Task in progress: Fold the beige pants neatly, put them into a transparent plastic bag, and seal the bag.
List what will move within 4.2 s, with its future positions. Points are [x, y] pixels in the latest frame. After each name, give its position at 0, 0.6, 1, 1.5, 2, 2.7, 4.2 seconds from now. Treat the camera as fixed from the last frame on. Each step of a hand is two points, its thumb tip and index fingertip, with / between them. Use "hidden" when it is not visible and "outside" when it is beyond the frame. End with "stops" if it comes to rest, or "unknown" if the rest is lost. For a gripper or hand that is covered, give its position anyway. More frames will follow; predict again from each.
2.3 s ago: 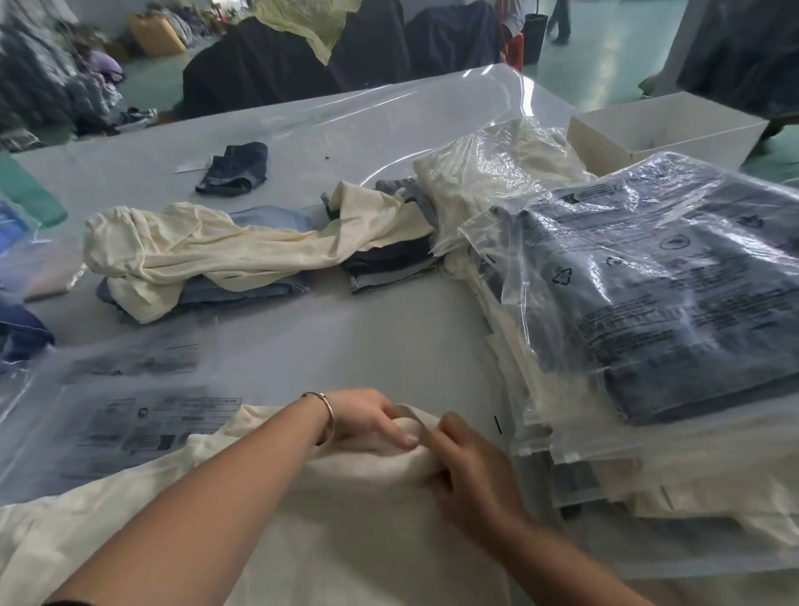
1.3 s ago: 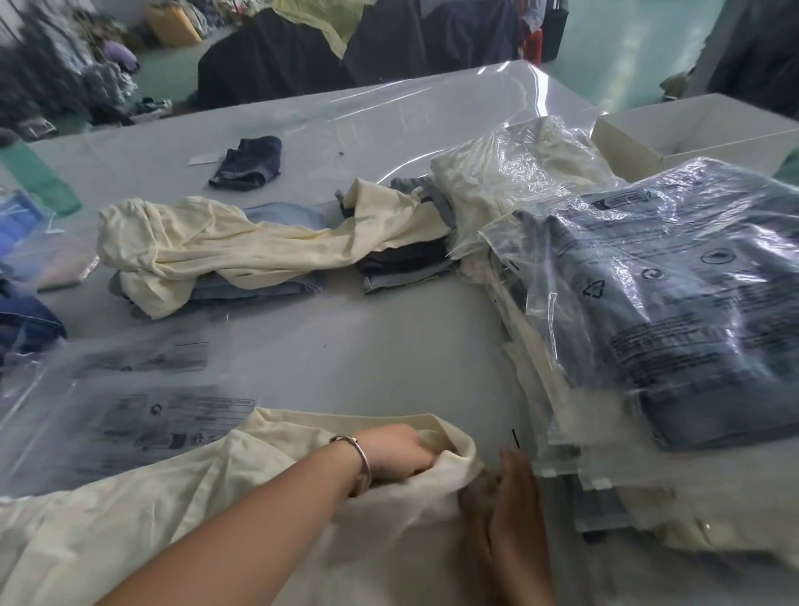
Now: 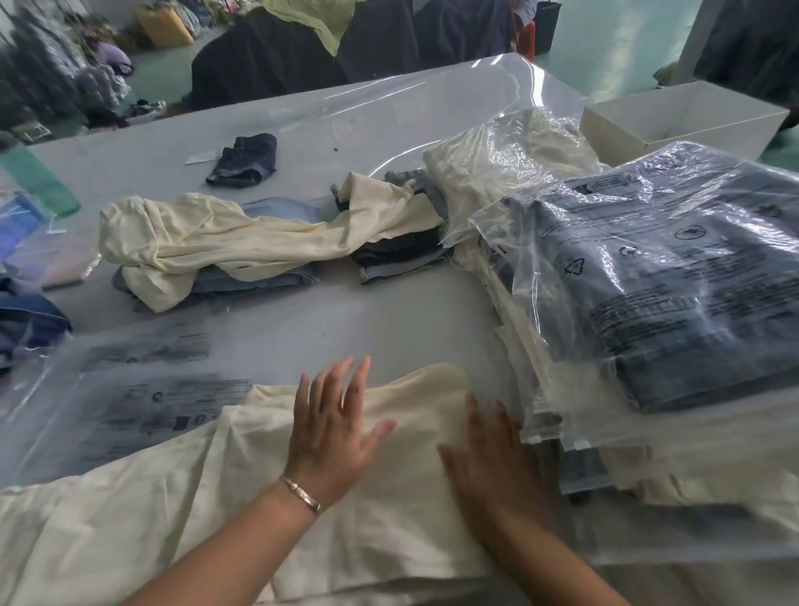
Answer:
beige pants: [262, 481] [262, 516] [267, 522] [258, 497] [250, 507] [236, 582] [342, 488]
left hand: [393, 420]/[365, 363] [211, 517]/[167, 503] [189, 542]/[174, 551] outside [13, 599]/outside [175, 549]/[180, 464] [313, 499]/[304, 442]
right hand: [444, 439]/[469, 389] [413, 448]/[423, 395] [402, 454]/[415, 398] outside/[156, 560] outside/[178, 572] [420, 421]/[440, 397] [336, 499]/[360, 438]

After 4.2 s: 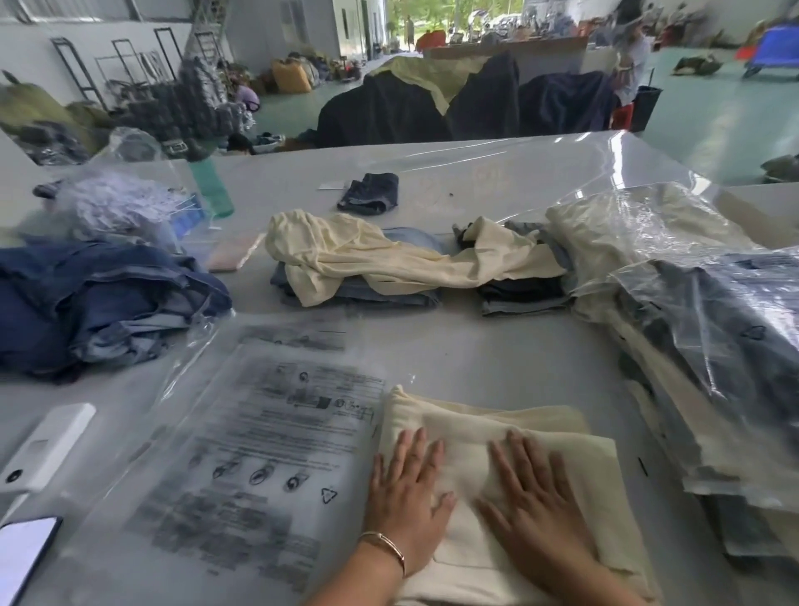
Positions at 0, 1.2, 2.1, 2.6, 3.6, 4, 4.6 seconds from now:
beige pants: [481, 494] [484, 491] [485, 435] [482, 489] [373, 529] outside outside
transparent plastic bag: [262, 462] [241, 461] [223, 486] [255, 507] [237, 515] [198, 560] [216, 478]
left hand: [455, 496]/[446, 443] [244, 538]/[225, 569] outside/[229, 588] outside/[342, 576] outside outside [239, 519]/[257, 518]
right hand: [481, 501]/[496, 452] [414, 527]/[467, 453] [473, 443]/[502, 439] [469, 501]/[499, 491] [358, 537]/[394, 510] outside/[292, 584] outside

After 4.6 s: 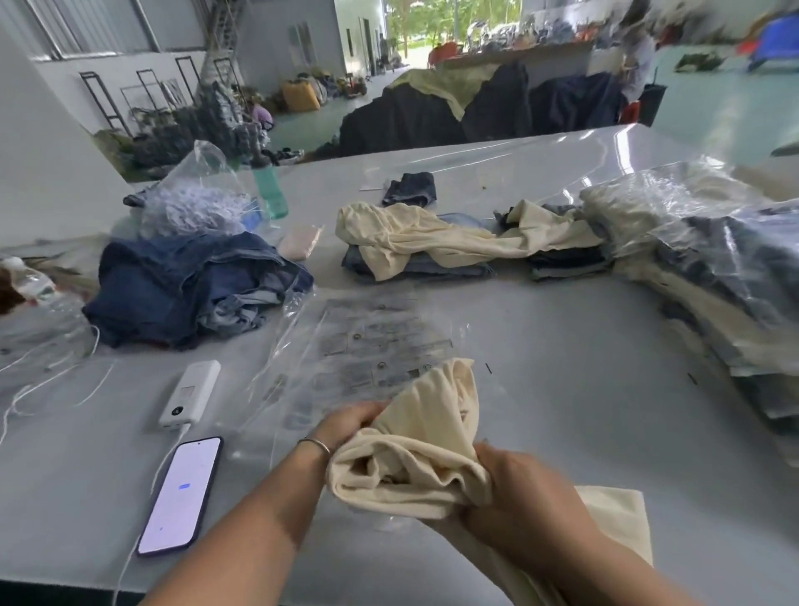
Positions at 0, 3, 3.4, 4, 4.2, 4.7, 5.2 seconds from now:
beige pants: [456, 481] hidden hidden [415, 391] stops
transparent plastic bag: [375, 375] [392, 387] [395, 387] [403, 400] [408, 406] [408, 415] [411, 415]
left hand: [394, 405]/[398, 412] [330, 459]/[345, 430] [323, 522]/[341, 475] [322, 492]/[339, 446] [300, 479]/[318, 429] [295, 507]/[303, 501] [423, 474]/[426, 502]

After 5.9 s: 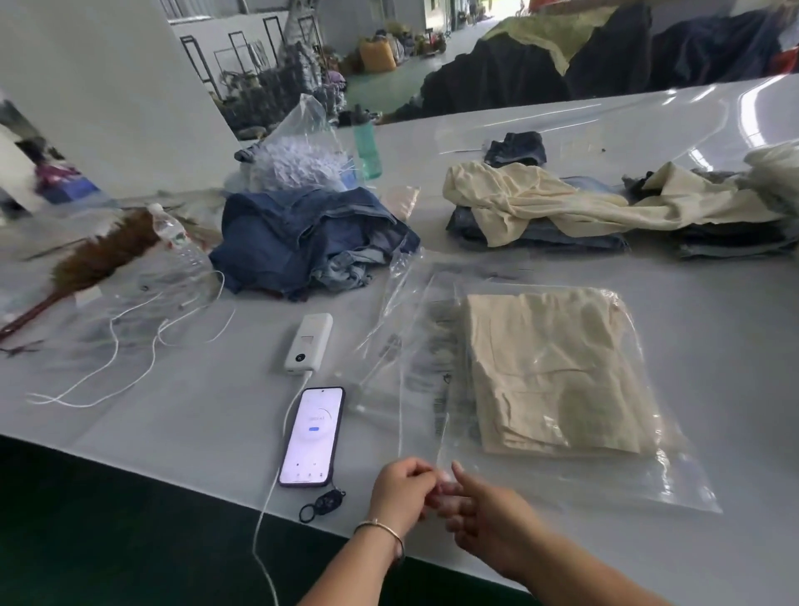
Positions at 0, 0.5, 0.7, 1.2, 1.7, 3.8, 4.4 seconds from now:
beige pants: [557, 371] [557, 371] [557, 371] [557, 371] [546, 355] hidden outside
transparent plastic bag: [559, 394] [543, 388] [544, 386] [544, 388] [555, 363] hidden outside
left hand: [440, 473]/[440, 482] [440, 468]/[432, 477] [426, 460]/[416, 467] [414, 434]/[406, 432] [504, 373]/[459, 378] unknown
right hand: [446, 469]/[434, 495] [449, 470]/[454, 487] [517, 470]/[526, 480] [691, 452]/[703, 469] [607, 395]/[629, 400] unknown

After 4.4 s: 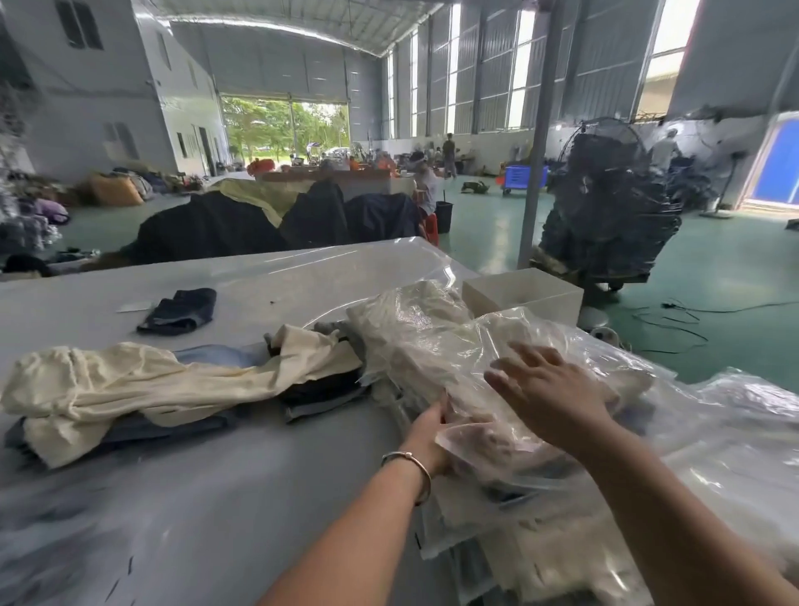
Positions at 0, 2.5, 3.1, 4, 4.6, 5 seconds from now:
beige pants: [537, 381] [289, 540] stops
transparent plastic bag: [543, 400] [338, 525] stops
beige pants: [175, 387] [216, 543] outside [189, 580] [276, 578] [301, 594]
left hand: [457, 397]/[467, 429] outside/[90, 569] outside outside outside outside
right hand: [485, 373]/[491, 371] [204, 526]/[215, 472] outside [177, 480]/[152, 499] [118, 362]/[105, 389] [107, 598]/[137, 511]

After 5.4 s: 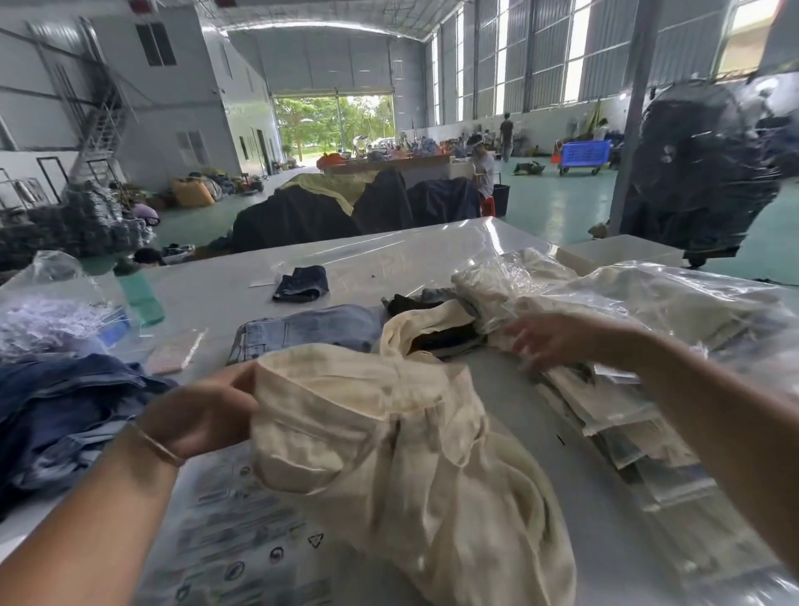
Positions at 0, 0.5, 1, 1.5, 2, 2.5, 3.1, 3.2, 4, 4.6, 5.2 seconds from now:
beige pants: [431, 475] [406, 484] [406, 349] [405, 434] [441, 290] [429, 333] [474, 216] [429, 224] [386, 454] [338, 373] [354, 473]
left hand: [286, 393]/[326, 366] [290, 429]/[310, 401] [257, 289]/[248, 329] [344, 268]/[364, 321] [342, 154]/[346, 153] [391, 200]/[403, 225] [285, 61]/[297, 74] [171, 39]/[193, 49] [145, 470]/[181, 453] [109, 452]/[156, 413] [85, 525]/[115, 498]
right hand: [526, 376]/[504, 341] [449, 458]/[427, 426] [448, 211]/[463, 244] [337, 348]/[344, 306] [571, 343]/[569, 331] [403, 403]/[449, 344] [498, 276]/[508, 247] [497, 306]/[499, 282] [375, 570]/[380, 464] [452, 312]/[450, 303] [409, 464]/[394, 437]

